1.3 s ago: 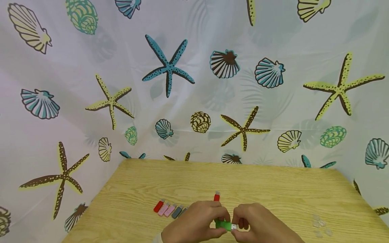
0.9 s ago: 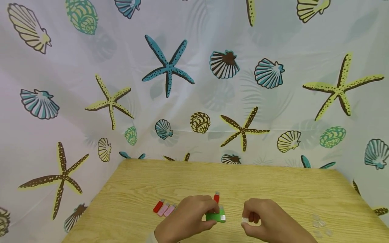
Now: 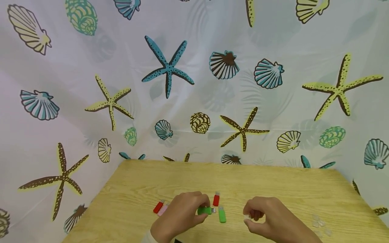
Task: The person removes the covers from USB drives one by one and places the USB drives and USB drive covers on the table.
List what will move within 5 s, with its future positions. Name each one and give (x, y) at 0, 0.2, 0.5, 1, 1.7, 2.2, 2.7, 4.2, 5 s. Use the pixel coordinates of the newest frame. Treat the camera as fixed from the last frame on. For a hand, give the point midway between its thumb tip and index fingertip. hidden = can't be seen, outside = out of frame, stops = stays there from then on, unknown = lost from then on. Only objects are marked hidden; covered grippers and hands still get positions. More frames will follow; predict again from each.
green USB drive: (205, 211) (202, 209) (199, 207) (194, 208) (194, 213) (194, 216) (193, 216) (186, 212) (184, 214)
clear USB cover: (247, 217) (249, 213) (252, 210) (275, 200) (305, 202) hidden hidden hidden hidden
left hand: (210, 209) (206, 207) (202, 205) (196, 205) (194, 210) (193, 213) (189, 211) (186, 207) (204, 207)
right hand: (243, 214) (245, 211) (250, 207) (270, 198) (296, 198) (298, 210) unknown

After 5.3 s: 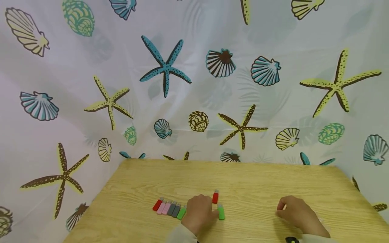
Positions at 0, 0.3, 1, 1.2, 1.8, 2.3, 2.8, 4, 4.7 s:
green USB drive: (221, 213) (221, 210) (223, 214) (222, 214) (223, 215) (222, 218) (221, 218) (221, 221) (221, 222)
clear USB cover: (220, 205) (222, 207) (228, 212) (228, 213) (232, 215) (231, 218) (230, 218) (229, 221) (230, 223)
left hand: (214, 209) (220, 211) (218, 211) (219, 211) (219, 212) (218, 215) (219, 214) (225, 219) (225, 221)
right hand: (273, 207) (270, 207) (267, 209) (263, 209) (244, 210) (230, 215) (228, 215) (226, 218) (227, 219)

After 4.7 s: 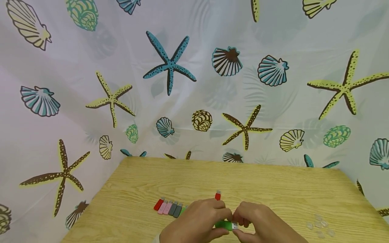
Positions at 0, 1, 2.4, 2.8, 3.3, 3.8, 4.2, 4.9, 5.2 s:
green USB drive: (226, 225) (224, 226) (198, 203) (194, 202) (193, 206) (195, 211) (194, 212) (192, 210) (191, 211)
clear USB cover: (235, 226) hidden (254, 214) (265, 208) (300, 202) (303, 205) (305, 207) (307, 213) (308, 215)
left hand: (230, 224) (228, 225) (202, 201) (197, 199) (195, 204) (194, 207) (192, 208) stops

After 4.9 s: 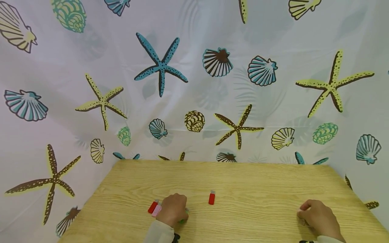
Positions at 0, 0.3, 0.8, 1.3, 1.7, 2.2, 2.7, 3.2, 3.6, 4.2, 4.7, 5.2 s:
green USB drive: (186, 211) (185, 212) (182, 220) hidden hidden hidden hidden hidden hidden hidden hidden hidden
red USB drive: (211, 199) (211, 199) (211, 199) (211, 199) (211, 199) (213, 197) (214, 197) (213, 198) (212, 198) (218, 209) (223, 225) (223, 223)
clear USB cover: (213, 192) (213, 192) (213, 192) (213, 192) (213, 192) (214, 193) (216, 193) (217, 195) (218, 195) (228, 207) (234, 224) (234, 224)
left hand: (185, 210) (184, 209) (186, 207) (196, 204) (208, 198) (213, 195) (213, 196) (212, 197) (212, 196) (218, 206) (222, 221) (225, 219)
right hand: (294, 208) (294, 209) (294, 209) (293, 203) (290, 200) (286, 198) (284, 198) (280, 197) (266, 198) (245, 203) (231, 219) (231, 220)

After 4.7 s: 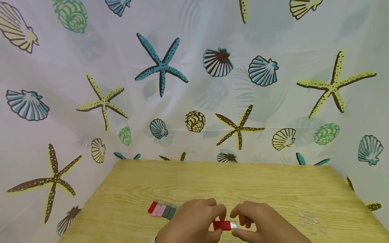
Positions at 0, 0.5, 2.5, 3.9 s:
clear USB cover: (233, 225) (234, 225) (235, 228) (236, 234)
left hand: (221, 222) (224, 220) (228, 224) (231, 229)

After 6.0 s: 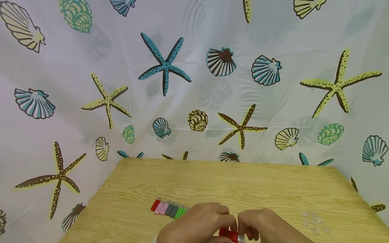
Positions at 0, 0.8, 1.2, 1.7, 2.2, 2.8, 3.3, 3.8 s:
red USB drive: (229, 235) (205, 213) (205, 212) (199, 209) (198, 210) (196, 214) stops
clear USB cover: (241, 238) (257, 225) (262, 218) (273, 209) (294, 201) (297, 205) hidden hidden
left hand: (234, 232) (210, 213) (210, 211) (201, 208) (199, 208) (193, 210) stops
right hand: (238, 235) (254, 221) (255, 213) (266, 206) (286, 198) (290, 201) (289, 207) (289, 211)

